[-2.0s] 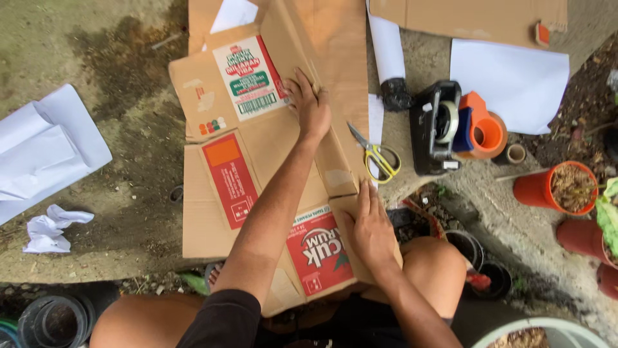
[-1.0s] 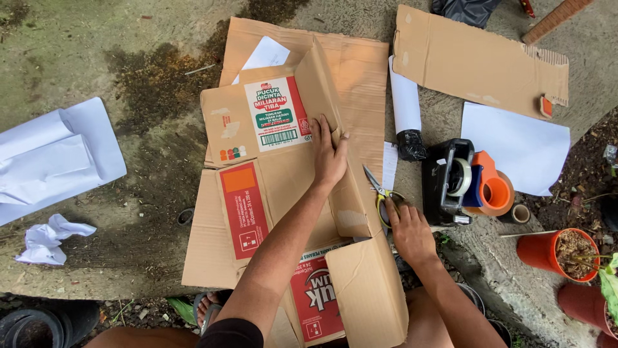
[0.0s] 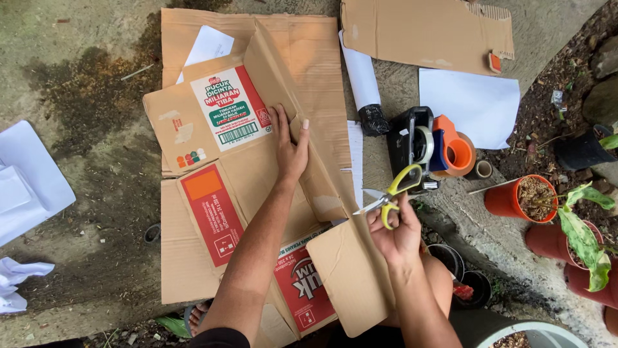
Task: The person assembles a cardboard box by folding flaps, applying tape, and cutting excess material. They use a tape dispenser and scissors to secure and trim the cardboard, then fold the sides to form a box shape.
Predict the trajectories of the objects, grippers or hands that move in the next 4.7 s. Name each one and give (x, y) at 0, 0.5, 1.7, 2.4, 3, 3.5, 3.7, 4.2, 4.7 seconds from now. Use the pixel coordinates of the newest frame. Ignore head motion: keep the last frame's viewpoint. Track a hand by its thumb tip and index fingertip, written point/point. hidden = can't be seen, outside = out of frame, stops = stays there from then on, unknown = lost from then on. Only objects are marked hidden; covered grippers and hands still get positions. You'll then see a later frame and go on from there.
printed cardboard box: (263, 182) (265, 177) (272, 185) (269, 174) (266, 166) (265, 167) stops
yellow-handled scissors: (388, 198) (367, 198) (381, 184) (280, 78) (258, 49) (255, 51) (255, 54) (262, 69) (267, 86)
left hand: (306, 123)/(278, 104) (310, 124)/(278, 103) (314, 132)/(283, 112) (318, 129)/(285, 108) (319, 127)/(288, 105) (320, 127)/(287, 104) (320, 127)/(286, 105) (318, 127)/(287, 109) (312, 125)/(262, 119)
right hand: (407, 195)/(400, 201) (385, 209)/(374, 206) (395, 204)/(399, 202) (300, 105)/(304, 95) (268, 65)/(272, 62) (269, 68)/(271, 67) (268, 73)/(269, 68) (276, 86)/(278, 85) (280, 105)/(282, 102)

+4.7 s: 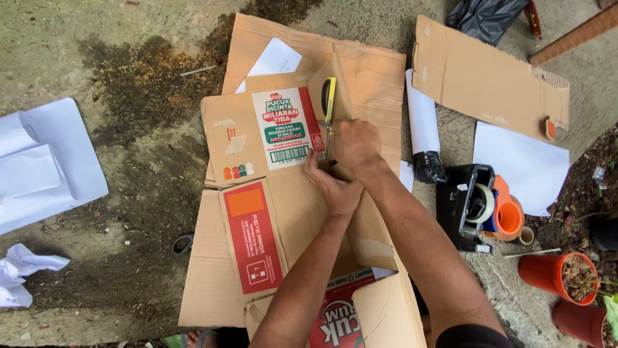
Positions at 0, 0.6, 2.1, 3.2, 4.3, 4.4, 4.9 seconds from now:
printed cardboard box: (303, 201) (306, 202) (304, 205) (310, 216) (310, 222) (310, 222) (318, 239)
yellow-handled scissors: (328, 118) (327, 128) (330, 165) (336, 164) (336, 177) (336, 179) (339, 194)
left hand: (365, 167)/(316, 150) (362, 167)/(303, 157) (385, 117)/(375, 100) (352, 164)/(350, 130) (339, 168)/(342, 143) (339, 167)/(339, 142) (338, 173)/(340, 136)
right hand: (335, 139)/(337, 135) (336, 146)/(334, 143) (336, 169)/(338, 164) (342, 187)/(343, 185) (343, 202)/(345, 197) (344, 204)/(346, 200) (351, 222)/(351, 218)

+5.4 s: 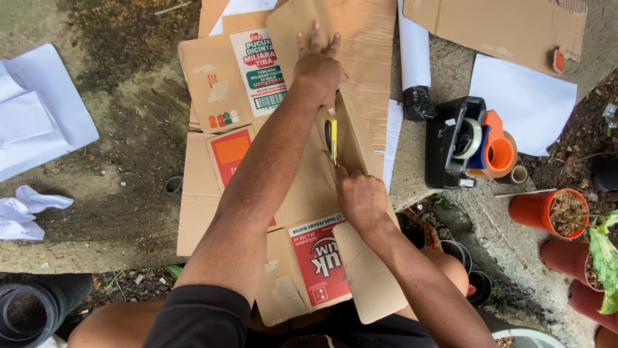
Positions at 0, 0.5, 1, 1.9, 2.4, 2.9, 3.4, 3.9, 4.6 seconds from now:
printed cardboard box: (303, 174) (302, 173) (297, 184) (292, 150) (292, 147) (289, 152) (290, 148) (284, 144) (279, 148)
yellow-handled scissors: (333, 153) (335, 165) (335, 167) (334, 140) (335, 181) (329, 152) (329, 152) (329, 149) (340, 202)
left hand: (326, 117)/(345, 83) (326, 117)/(349, 84) (358, 131)/(376, 119) (355, 189)/(375, 177) (355, 195)/(374, 184) (369, 207)/(380, 202) (372, 198)/(378, 205) (364, 197)/(364, 195) (361, 211)/(361, 195)
right hand: (347, 184)/(346, 180) (349, 194)/(348, 191) (348, 195)/(346, 192) (346, 200)/(346, 184) (346, 204)/(343, 190) (343, 210)/(344, 202) (343, 207)/(343, 198) (347, 209)/(343, 193) (345, 218)/(351, 216)

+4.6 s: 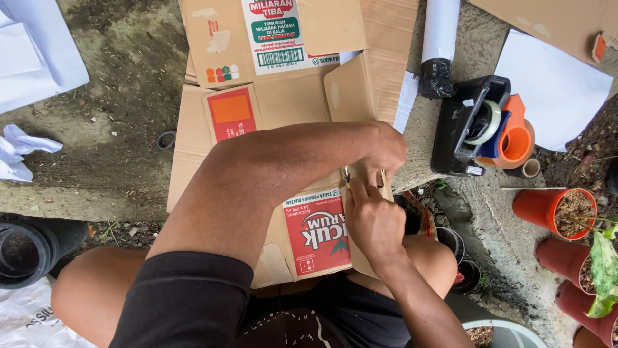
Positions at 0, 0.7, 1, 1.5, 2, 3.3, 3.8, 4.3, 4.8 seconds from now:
printed cardboard box: (290, 111) (293, 114) (294, 116) (296, 110) (298, 111) (295, 117) (298, 114) stops
yellow-handled scissors: (346, 174) (346, 169) (348, 175) (346, 176) (347, 178) (357, 212) (358, 221) (361, 221) (357, 235)
left hand: (368, 187)/(371, 170) (368, 174)/(368, 165) (368, 191)/(370, 170) (365, 193)/(375, 173) (365, 192)/(378, 176) stops
right hand: (349, 191)/(356, 189) (355, 189)/(355, 175) (359, 203)/(357, 187) (358, 207)/(356, 190) (358, 212)/(358, 193) (371, 245)/(369, 225) (368, 259)/(366, 240) (367, 257)/(367, 241) (368, 276)/(365, 253)

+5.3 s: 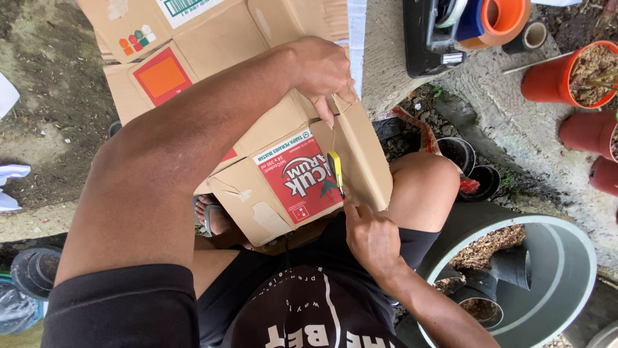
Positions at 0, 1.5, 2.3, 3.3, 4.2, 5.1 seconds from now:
printed cardboard box: (234, 50) (243, 60) (218, 59) (229, 57) (222, 61) (237, 60)
yellow-handled scissors: (337, 178) (436, 129) (362, 1) stops
left hand: (327, 127)/(350, 102) (323, 119)/(348, 92) (314, 117)/(323, 51) outside outside outside
right hand: (358, 218)/(350, 194) (430, 173)/(446, 166) (305, 79)/(335, 31) (306, 78)/(329, 40) (302, 93)/(334, 39) (296, 98)/(328, 36)

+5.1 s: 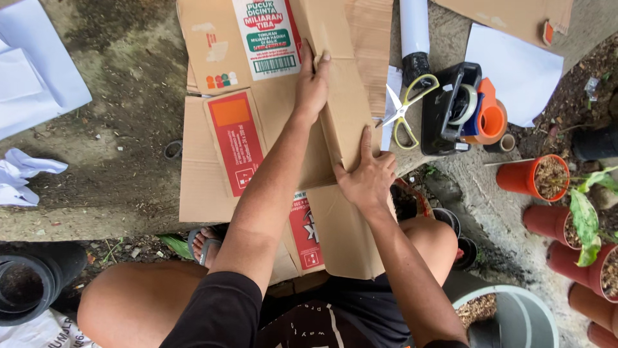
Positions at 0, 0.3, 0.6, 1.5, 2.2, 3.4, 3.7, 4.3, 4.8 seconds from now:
printed cardboard box: (290, 130) (292, 130) (290, 122) (289, 133) (284, 132) (275, 130) (279, 132) (286, 128) (288, 129)
left hand: (326, 56)/(305, 43) (329, 55)/(308, 40) (337, 50)/(313, 33) (297, 65)/(295, 51) (314, 78)/(277, 48) (320, 111)/(279, 84) (325, 111)/(285, 84) (330, 111)/(295, 86) (328, 110)/(297, 84)
right hand: (337, 168)/(371, 128) (326, 173)/(372, 130) (334, 191)/(370, 137) (299, 194)/(330, 157) (303, 190)/(324, 155) (299, 161)/(328, 118) (299, 162)/(328, 120) (307, 158)/(330, 114) (306, 153)/(336, 111)

